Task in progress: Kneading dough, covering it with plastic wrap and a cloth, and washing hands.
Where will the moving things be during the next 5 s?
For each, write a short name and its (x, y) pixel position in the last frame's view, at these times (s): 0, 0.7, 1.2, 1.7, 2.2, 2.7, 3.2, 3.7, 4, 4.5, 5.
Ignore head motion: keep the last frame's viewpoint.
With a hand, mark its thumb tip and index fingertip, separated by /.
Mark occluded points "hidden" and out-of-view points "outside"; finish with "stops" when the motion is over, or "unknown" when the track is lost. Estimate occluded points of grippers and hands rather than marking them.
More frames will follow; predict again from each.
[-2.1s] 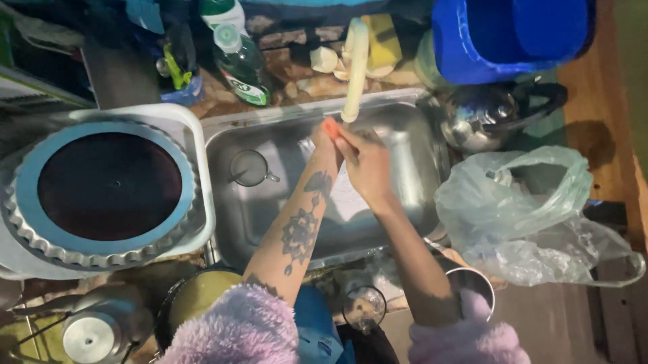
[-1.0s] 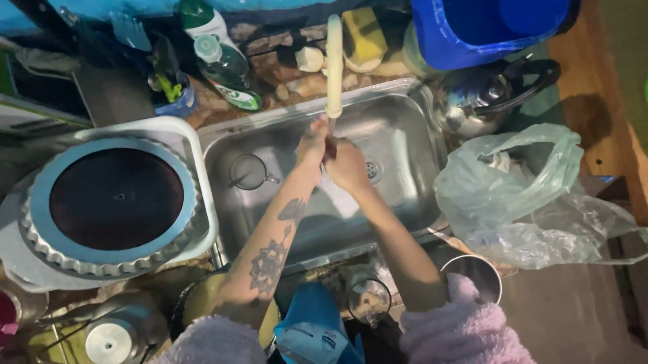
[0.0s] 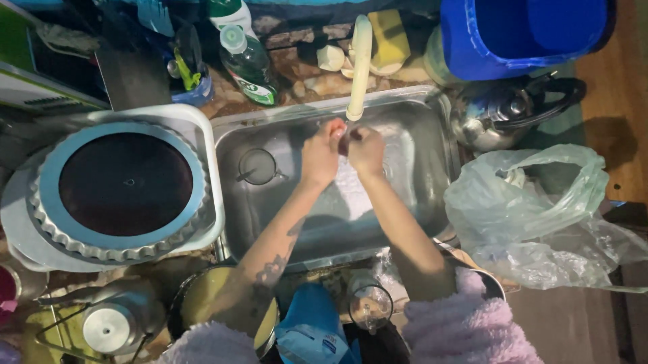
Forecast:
orange nail brush with white bristles: (337, 129) (336, 127) (335, 124) (337, 142) (350, 128) (349, 124) (341, 124) (325, 128) (325, 126) (327, 126) (320, 136)
left hand: (337, 129)/(339, 124) (335, 127)/(336, 121) (334, 120)/(336, 116) (334, 141)/(335, 135) (349, 133)/(350, 128) (349, 124)/(350, 125) (338, 126)/(338, 124) (327, 133)/(326, 123) (325, 132)/(321, 116) (327, 132)/(326, 121) (324, 140)/(320, 126)
right hand: (345, 136)/(344, 135) (345, 131)/(340, 132) (347, 131)/(341, 127) (356, 127)/(357, 129) (365, 126)/(359, 130) (362, 133)/(360, 137) (353, 130)/(352, 136) (340, 132)/(335, 130) (339, 136)/(331, 126) (344, 138)/(336, 131) (345, 137)/(338, 132)

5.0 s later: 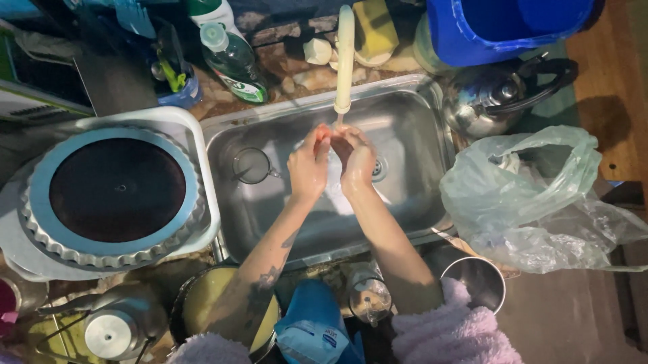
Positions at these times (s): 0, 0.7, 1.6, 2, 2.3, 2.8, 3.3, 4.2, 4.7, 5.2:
orange nail brush with white bristles: (323, 132) (325, 131) (332, 140) (334, 151) (326, 145) (335, 156) (323, 149) (326, 131) (332, 136) (322, 132)
left hand: (327, 136)/(323, 122) (327, 138)/(322, 121) (332, 139)/(333, 128) (330, 153)/(334, 143) (327, 146)/(329, 138) (330, 158)/(335, 150) (327, 154)/(322, 148) (330, 136)/(322, 131) (335, 140)/(330, 134) (324, 134)/(316, 132)
right hand: (349, 133)/(343, 128) (344, 121)/(333, 116) (349, 118)/(327, 125) (333, 120)/(325, 132) (335, 124)/(324, 133) (339, 124)/(325, 128) (364, 117)/(350, 112) (371, 117)/(357, 107) (377, 120)/(355, 114) (368, 131)/(345, 120)

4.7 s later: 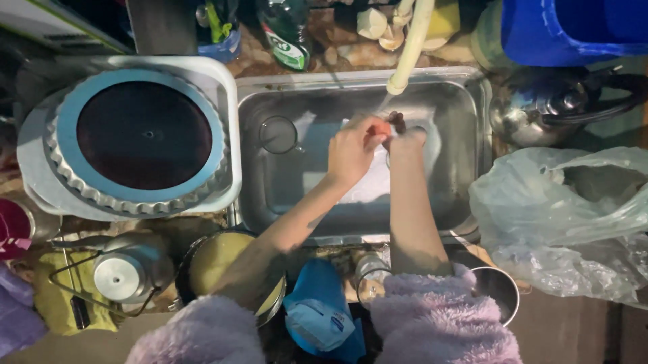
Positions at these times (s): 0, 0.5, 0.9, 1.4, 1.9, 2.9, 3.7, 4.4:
orange nail brush with white bristles: (382, 129) (369, 123) (355, 139) (337, 113) (337, 124) (375, 137) (388, 139) (383, 136)
left hand: (384, 135)/(381, 127) (370, 125)/(363, 121) (362, 143)/(356, 139) (339, 111)/(334, 108) (332, 106)/(338, 108) (377, 134)/(377, 132) (387, 142)/(389, 139) (385, 142)/(385, 136)
right hand: (420, 126)/(400, 114) (409, 135)/(390, 117) (399, 133)/(377, 115) (388, 132)/(383, 138) (421, 138)/(416, 156) (403, 142)/(397, 151) (365, 164)/(365, 165) (365, 171)/(362, 166)

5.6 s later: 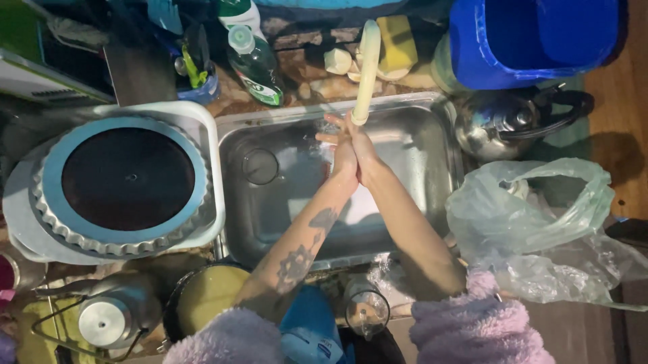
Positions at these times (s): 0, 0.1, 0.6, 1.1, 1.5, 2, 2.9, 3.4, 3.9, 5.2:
cream plastic faucet knob: (338, 61) (338, 61) (338, 61) (338, 61) (338, 61) (338, 61) (358, 54) (346, 95) stops
left hand: (342, 130)/(348, 128) (344, 128)/(356, 129) (362, 118)/(356, 125) (367, 146)/(367, 138) (356, 153)/(364, 145) (323, 150)/(321, 146) (289, 138)/(323, 133) (319, 137)/(323, 123) (428, 243)/(449, 214) outside/(514, 343)
right hand: (351, 112)/(327, 117) (350, 116)/(326, 124) (342, 130)/(351, 118) (340, 130)/(352, 131) (346, 125)/(348, 131) (350, 120)/(350, 115) (354, 73)/(371, 52) (327, 156)/(320, 146) (427, 227)/(418, 219) (551, 187)/(522, 181)

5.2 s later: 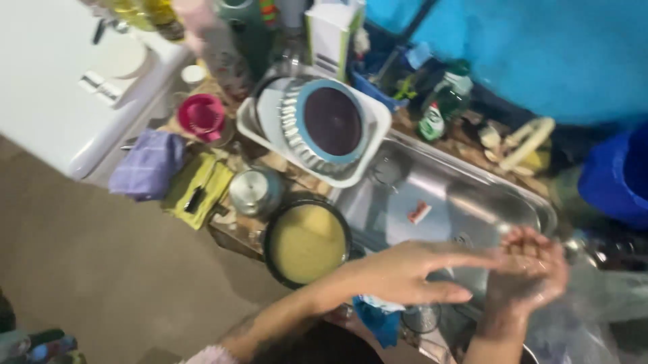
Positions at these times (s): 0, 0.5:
left hand: (465, 298)/(489, 265) (267, 270)/(287, 258)
right hand: (554, 247)/(534, 236) (338, 204)/(334, 207)

